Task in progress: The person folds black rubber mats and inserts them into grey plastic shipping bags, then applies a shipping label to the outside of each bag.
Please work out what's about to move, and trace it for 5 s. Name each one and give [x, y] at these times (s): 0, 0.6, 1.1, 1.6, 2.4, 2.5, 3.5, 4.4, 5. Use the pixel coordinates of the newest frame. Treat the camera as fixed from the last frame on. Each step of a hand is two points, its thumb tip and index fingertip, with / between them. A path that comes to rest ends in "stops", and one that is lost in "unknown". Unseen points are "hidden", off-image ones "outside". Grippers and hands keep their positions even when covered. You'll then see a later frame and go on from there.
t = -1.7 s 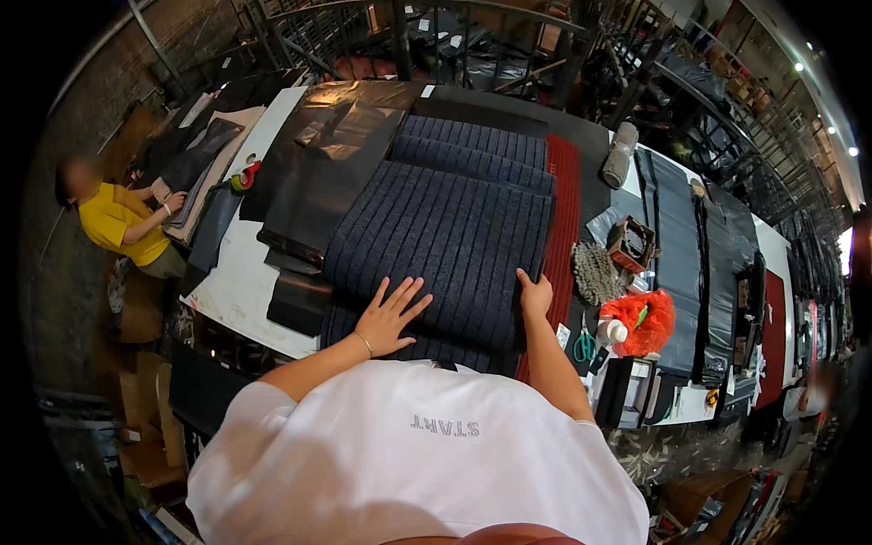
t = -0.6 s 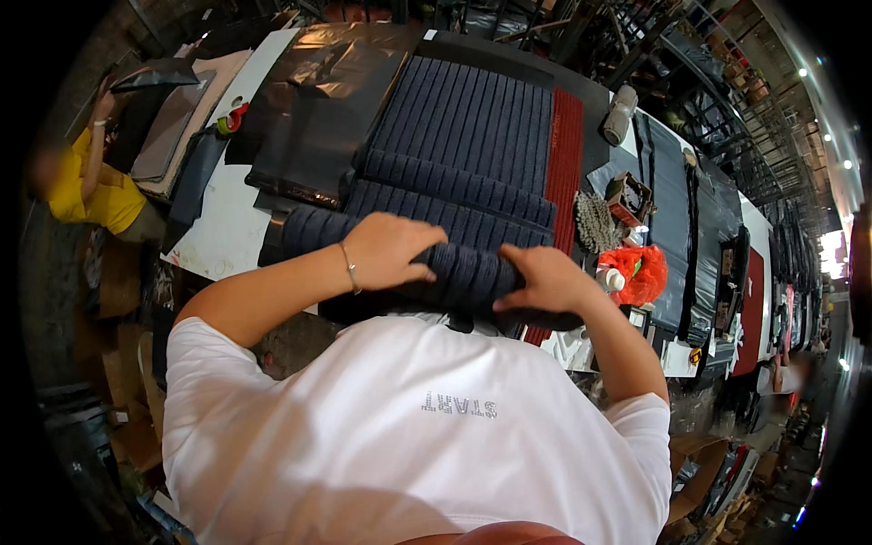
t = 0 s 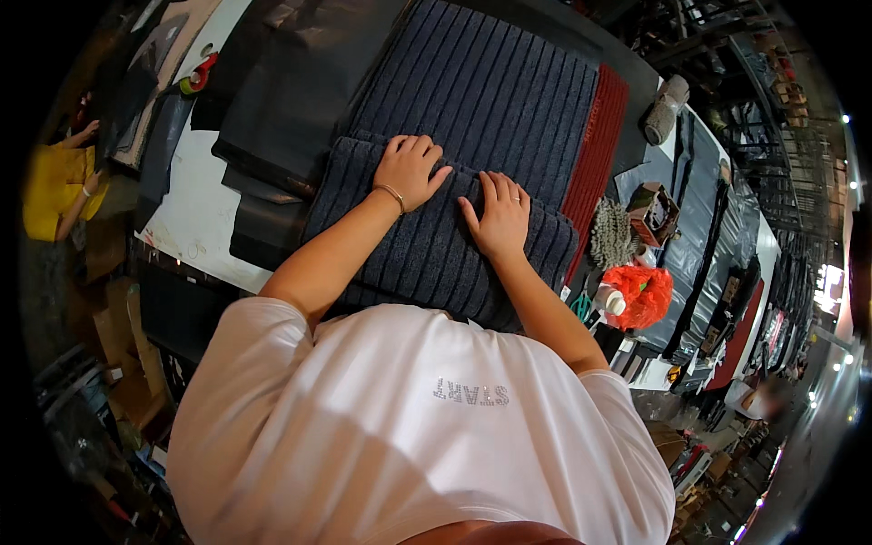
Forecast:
dark ribbed mat: [439, 238] [433, 238] [456, 223] [504, 304] [512, 299] [509, 298] [508, 312] [448, 309] [490, 288]
grey plastic shipping bag: [302, 89] [302, 89] [302, 89] [302, 89] [304, 54] [311, 47] [336, 115] [324, 156] [347, 237]
left hand: [447, 170]/[439, 155] [448, 250]/[458, 209] [403, 261]/[437, 253] [440, 358]/[464, 355] [291, 116]/[296, 106] [289, 107]/[293, 97] [397, 168]/[420, 145] [353, 200]/[367, 195] [441, 323]/[468, 321]
right hand: [463, 199]/[487, 173] [453, 175]/[478, 153] [468, 174]/[502, 155] [578, 295]/[568, 290] [562, 339]/[552, 339] [562, 339]/[552, 338] [567, 339]/[556, 331] [496, 297]/[504, 286] [523, 266]/[521, 264]

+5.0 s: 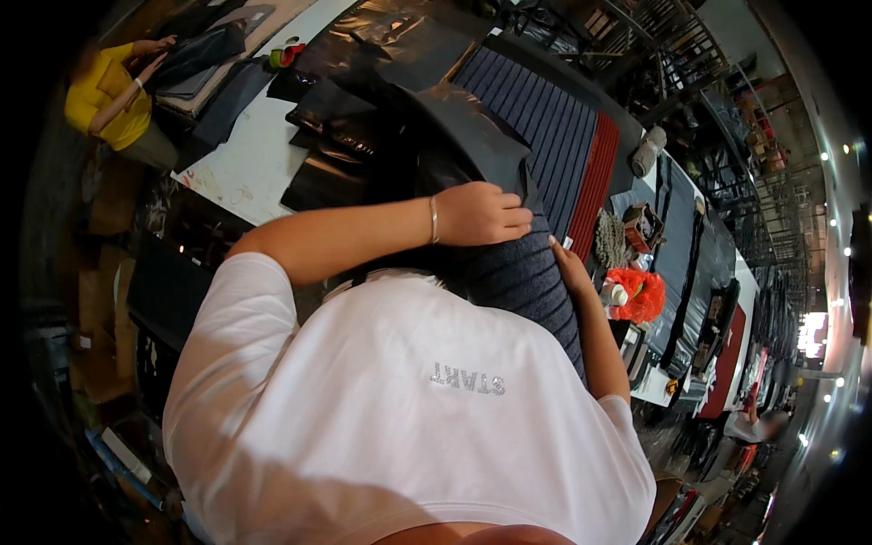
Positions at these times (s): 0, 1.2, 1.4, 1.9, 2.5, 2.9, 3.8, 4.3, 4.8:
dark ribbed mat: [518, 266] [499, 192] [494, 208] [492, 194] hidden hidden hidden hidden hidden
grey plastic shipping bag: [456, 143] [533, 92] [528, 100] [528, 100] [505, 193] [529, 150] [501, 189] stops
left hand: [507, 232]/[528, 231] [462, 130]/[464, 127] [454, 142]/[454, 142] [453, 135]/[457, 135] [393, 257]/[391, 258] [426, 184]/[425, 187] [402, 226]/[399, 224] [405, 235]/[403, 235] [415, 170]/[418, 162]
right hand: [550, 237]/[543, 250] [561, 159]/[568, 181] [558, 172]/[558, 191] [569, 163]/[566, 166] [504, 330]/[505, 322] [551, 255]/[551, 254] [525, 295]/[523, 316] [405, 225]/[410, 219] [490, 433]/[491, 435]

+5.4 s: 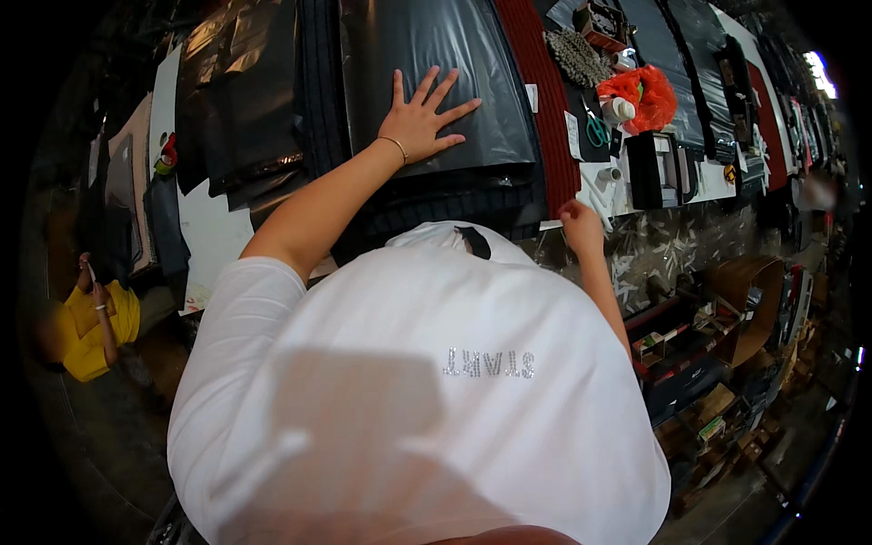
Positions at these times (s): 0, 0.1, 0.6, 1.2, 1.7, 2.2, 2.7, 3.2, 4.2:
grey plastic shipping bag: [436, 84] [437, 81] [432, 80] [434, 77] [426, 61] [424, 61] [429, 60] [427, 58] [422, 57]
left hand: [462, 139]/[481, 105] [458, 154]/[485, 121] [453, 158]/[486, 130] [449, 157]/[485, 126] [420, 150]/[458, 131] [358, 196]/[369, 180] [370, 152]/[368, 152] [366, 123]/[358, 110] [422, 158]/[436, 121]
right hand: [562, 215]/[565, 205] [565, 207]/[570, 188] [519, 183]/[537, 178] [505, 166]/[505, 180] [510, 116]/[505, 124] [516, 113]/[507, 120] [524, 116]/[512, 124] [511, 121]/[505, 115] [466, 151]/[437, 115]

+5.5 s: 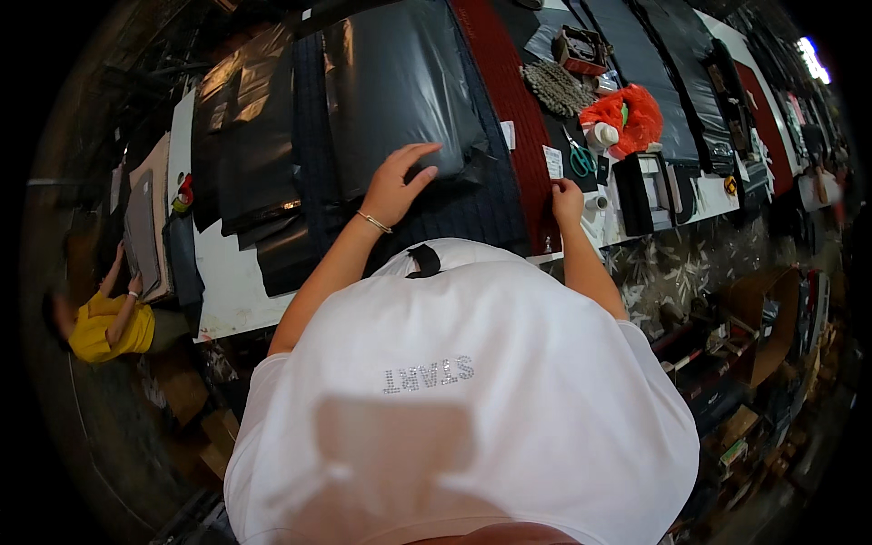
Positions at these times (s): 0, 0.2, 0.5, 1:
white shipping label: [553, 162] [556, 161] [519, 148] [377, 115]
left hand: [437, 175]/[444, 150] [454, 190]/[464, 165] [441, 197]/[462, 166] [399, 176]/[388, 142]
right hand: [554, 182]/[553, 177] [558, 178]/[561, 178] [505, 160]/[508, 154] [449, 156]/[443, 144]

